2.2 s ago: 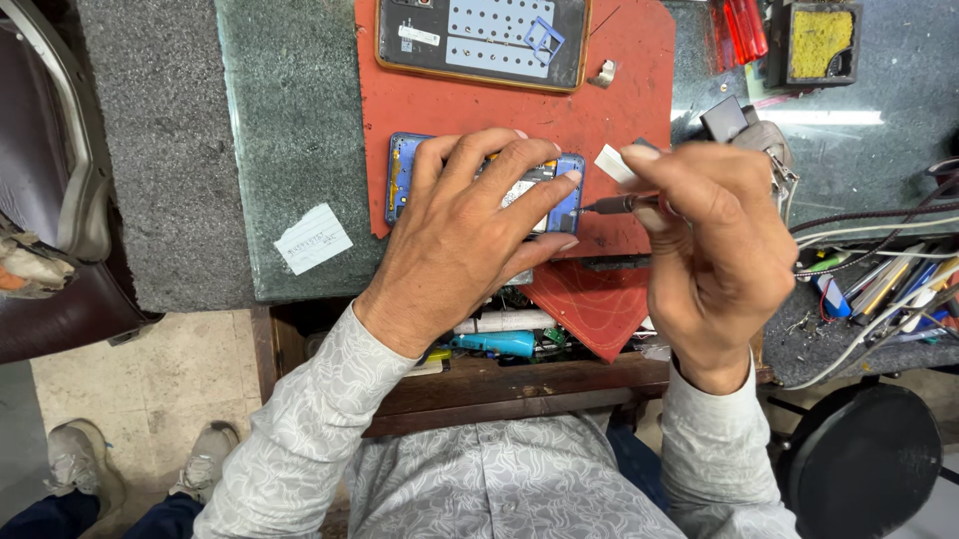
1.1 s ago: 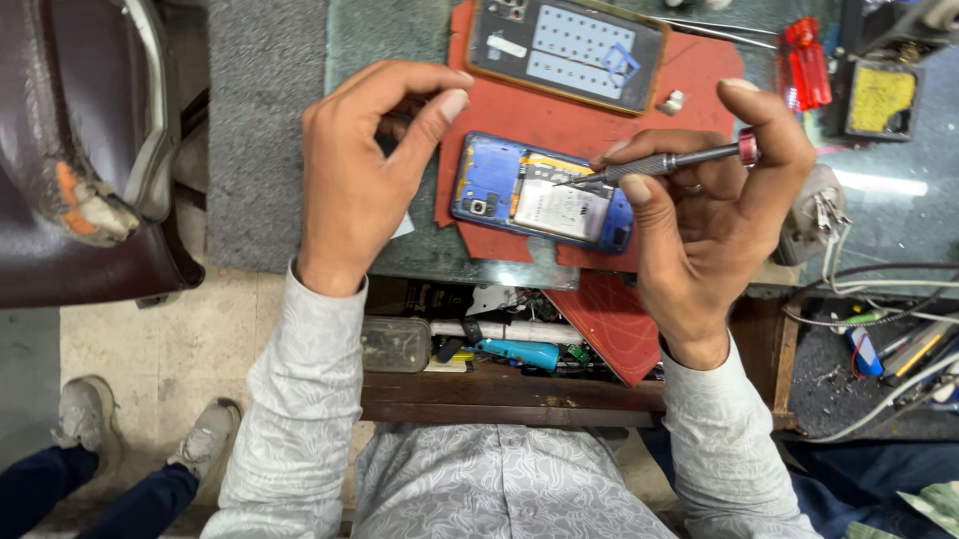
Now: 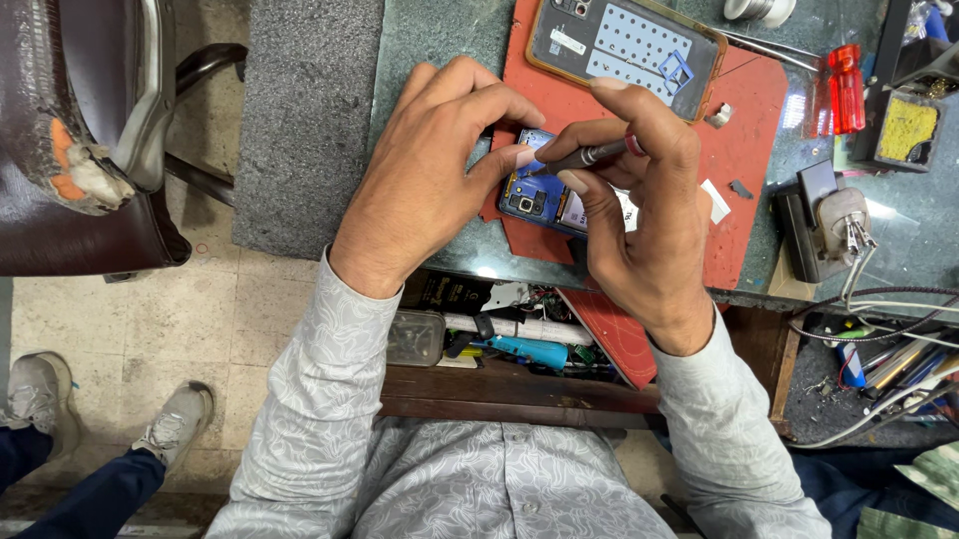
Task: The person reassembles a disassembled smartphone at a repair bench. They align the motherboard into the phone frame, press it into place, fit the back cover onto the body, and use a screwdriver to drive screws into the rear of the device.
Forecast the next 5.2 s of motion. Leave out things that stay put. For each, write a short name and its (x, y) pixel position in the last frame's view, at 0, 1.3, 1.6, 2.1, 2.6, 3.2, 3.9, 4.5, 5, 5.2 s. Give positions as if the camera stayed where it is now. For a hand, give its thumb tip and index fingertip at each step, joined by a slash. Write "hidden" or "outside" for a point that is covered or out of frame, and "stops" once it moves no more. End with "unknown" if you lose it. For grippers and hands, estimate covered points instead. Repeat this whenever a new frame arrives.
silver precision screwdriver with red cap: (589, 156) (563, 166) (557, 176) (772, 68) (746, 69) (672, 134) (661, 146) (648, 155) (663, 136) (655, 138)
left hand: (527, 158)/(529, 120) (525, 158)/(529, 123) (522, 156)/(525, 121) (508, 135)/(526, 114) (518, 128)/(524, 114) (557, 154)/(545, 119) (550, 151)/(543, 130) (551, 150)/(542, 138) (534, 103)/(541, 71) (537, 109)/(539, 74)
right hand: (573, 164)/(615, 93) (559, 154)/(559, 106) (551, 177)/(562, 119) (738, 94)/(832, 48) (712, 76)/(797, 42) (637, 137)/(736, 107) (624, 150)/(721, 118) (616, 153)/(692, 118) (644, 139)/(724, 84) (641, 142)/(710, 87)

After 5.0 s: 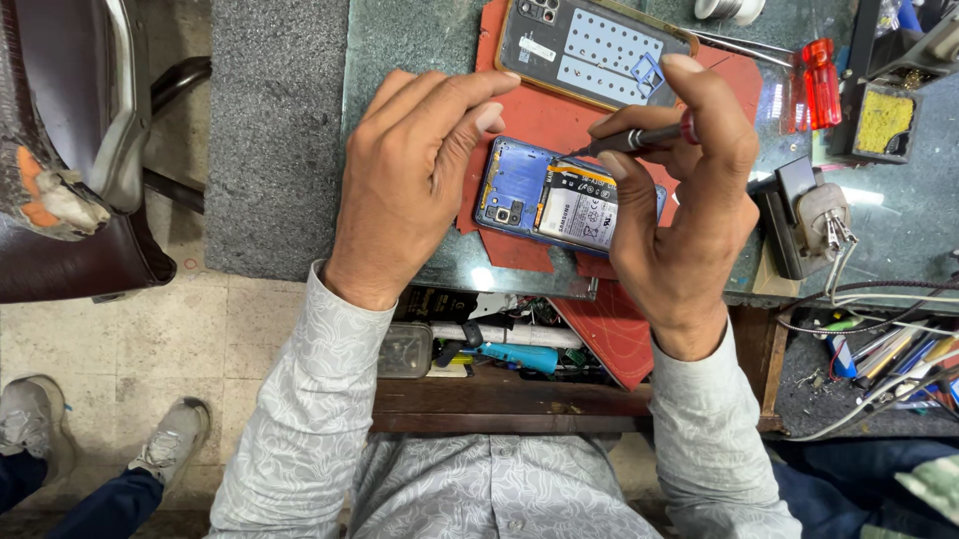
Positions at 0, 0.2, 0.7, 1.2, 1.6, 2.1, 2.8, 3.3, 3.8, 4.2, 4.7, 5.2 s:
silver precision screwdriver with red cap: (632, 141) (625, 143) (612, 142) (601, 150) (591, 152) (601, 147) (745, 98) (688, 90) (678, 131) (656, 147) (652, 151) (692, 173)
left hand: (501, 112)/(506, 78) (505, 118)/(505, 81) (508, 122)/(507, 92) (506, 126)/(508, 100) (499, 127)/(503, 103) (491, 130)/(499, 105) (492, 126)/(499, 106) (493, 129)/(499, 106) (529, 161)/(520, 115) (532, 163)/(521, 139) (526, 161)/(519, 145) (533, 144)/(526, 104)
right hand: (616, 143)/(688, 87) (613, 147)/(676, 90) (603, 146)/(654, 84) (593, 153)/(612, 118) (590, 144)/(611, 110) (602, 142)/(613, 104) (688, 90)/(793, 60) (660, 88)/(730, 71) (647, 132)/(743, 103) (624, 147)/(720, 122) (622, 152)/(714, 128) (650, 163)/(756, 140)

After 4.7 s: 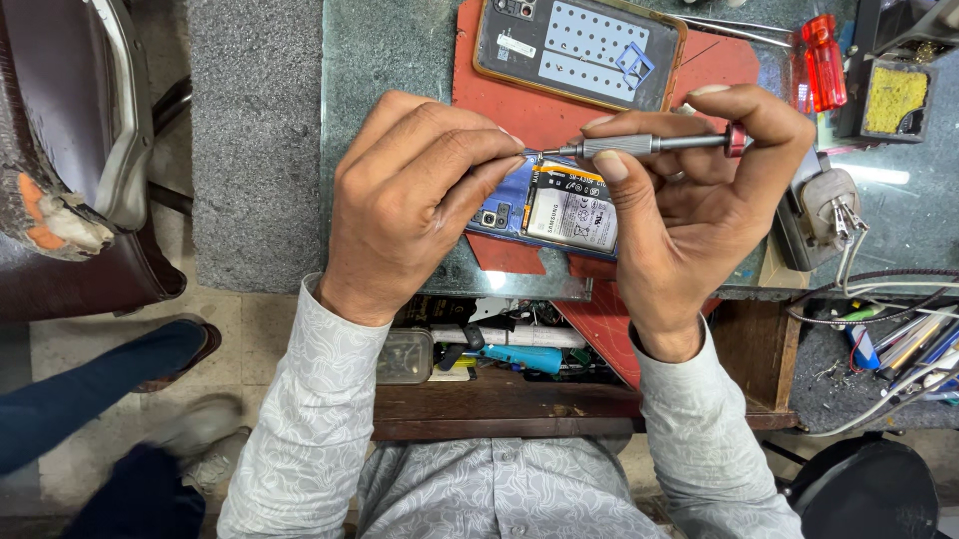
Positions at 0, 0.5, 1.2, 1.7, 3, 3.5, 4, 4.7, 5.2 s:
silver precision screwdriver with red cap: (641, 145) (682, 167) (582, 226) (550, 232) (552, 222) (567, 203) (704, 32) (673, 92) (642, 120)
left hand: (512, 162)/(503, 146) (515, 145)/(505, 104) (500, 129)/(499, 113) (498, 126)/(498, 111) (495, 126)/(500, 110) (495, 125)/(496, 109) (496, 124)/(503, 105) (513, 137)/(501, 96) (519, 142)/(510, 122)
right hand: (611, 148)/(705, 119) (639, 158)/(746, 130) (576, 220)/(613, 178) (572, 217)/(572, 182) (576, 213)/(564, 185) (557, 217)/(574, 160) (682, 43)/(745, 7) (642, 93)/(743, 62) (608, 120)/(707, 87)

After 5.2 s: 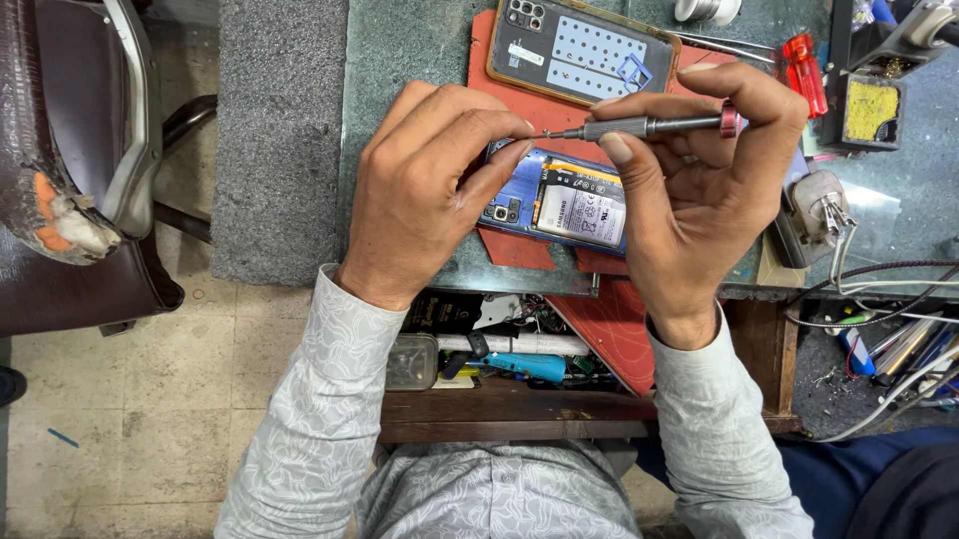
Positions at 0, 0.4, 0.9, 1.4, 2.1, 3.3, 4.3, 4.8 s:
silver precision screwdriver with red cap: (641, 127) (638, 136) (647, 137) (549, 193) (533, 195) (515, 184) (643, 84) (707, 35)
left hand: (526, 150)/(518, 130) (520, 152)/(518, 134) (510, 138)/(513, 95) (510, 152)/(500, 123) (518, 148)/(499, 129) (515, 149)/(497, 127) (511, 147)/(499, 134) (498, 140)/(497, 131)
right hand: (609, 128)/(700, 95) (609, 137)/(695, 108) (623, 133)/(711, 94) (533, 199)/(581, 126) (520, 200)/(546, 134) (519, 193)/(510, 150) (515, 195)/(496, 165) (680, 32)/outside

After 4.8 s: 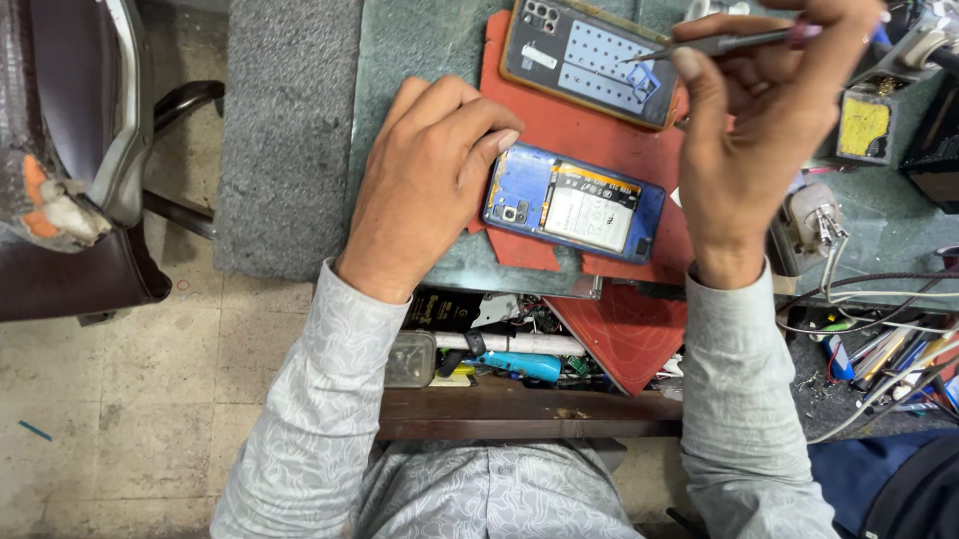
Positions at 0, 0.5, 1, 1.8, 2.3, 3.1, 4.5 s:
silver precision screwdriver with red cap: (716, 45) (691, 96) (642, 137) (637, 142) (641, 122) (565, 96) (539, 111)
left hand: (506, 139)/(506, 131) (525, 148)/(512, 109) (531, 149)/(524, 130) (527, 149)/(520, 134) (508, 134)/(526, 92) (497, 111)/(513, 65) (487, 119)/(511, 82)
right hand: (689, 41)/(778, 6) (650, 105)/(741, 71) (603, 137)/(701, 111) (597, 144)/(692, 116) (611, 124)/(705, 73) (556, 103)/(585, 35) (533, 85)/(549, 57)

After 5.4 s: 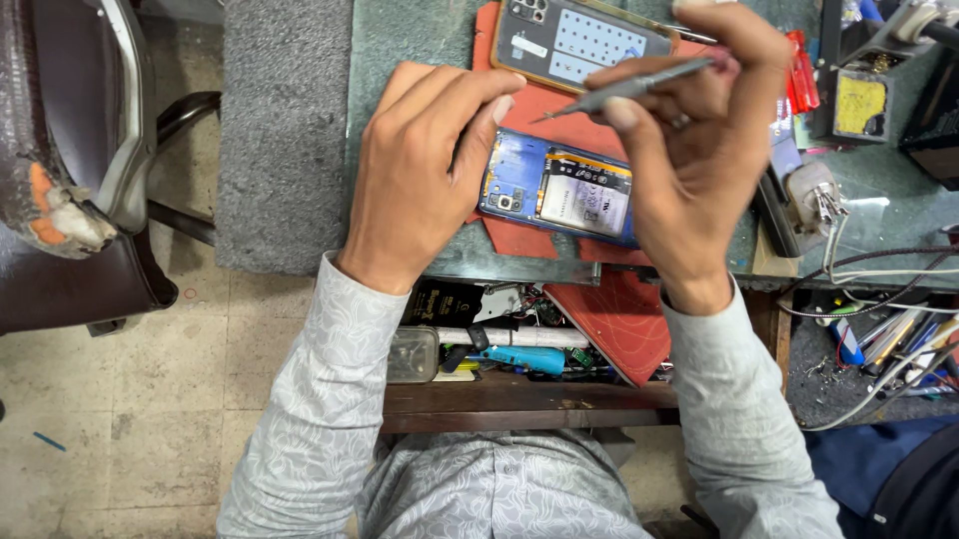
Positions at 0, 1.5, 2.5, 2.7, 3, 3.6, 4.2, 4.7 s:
silver precision screwdriver with red cap: (632, 87) (655, 159) (677, 162) (678, 163) (667, 168) (669, 165) (699, 255) (684, 248)
left hand: (504, 105)/(509, 85) (542, 166)/(535, 153) (549, 187)/(550, 171) (549, 186)/(551, 170) (549, 188)/(551, 172) (574, 213)/(567, 144) (542, 122)/(543, 117) (541, 130)/(542, 127)
right hand: (608, 94)/(691, 27) (642, 169)/(719, 137) (666, 173)/(737, 136) (665, 174)/(737, 136) (659, 178)/(724, 151) (661, 167)/(731, 136) (680, 254)/(745, 222) (666, 251)/(724, 212)

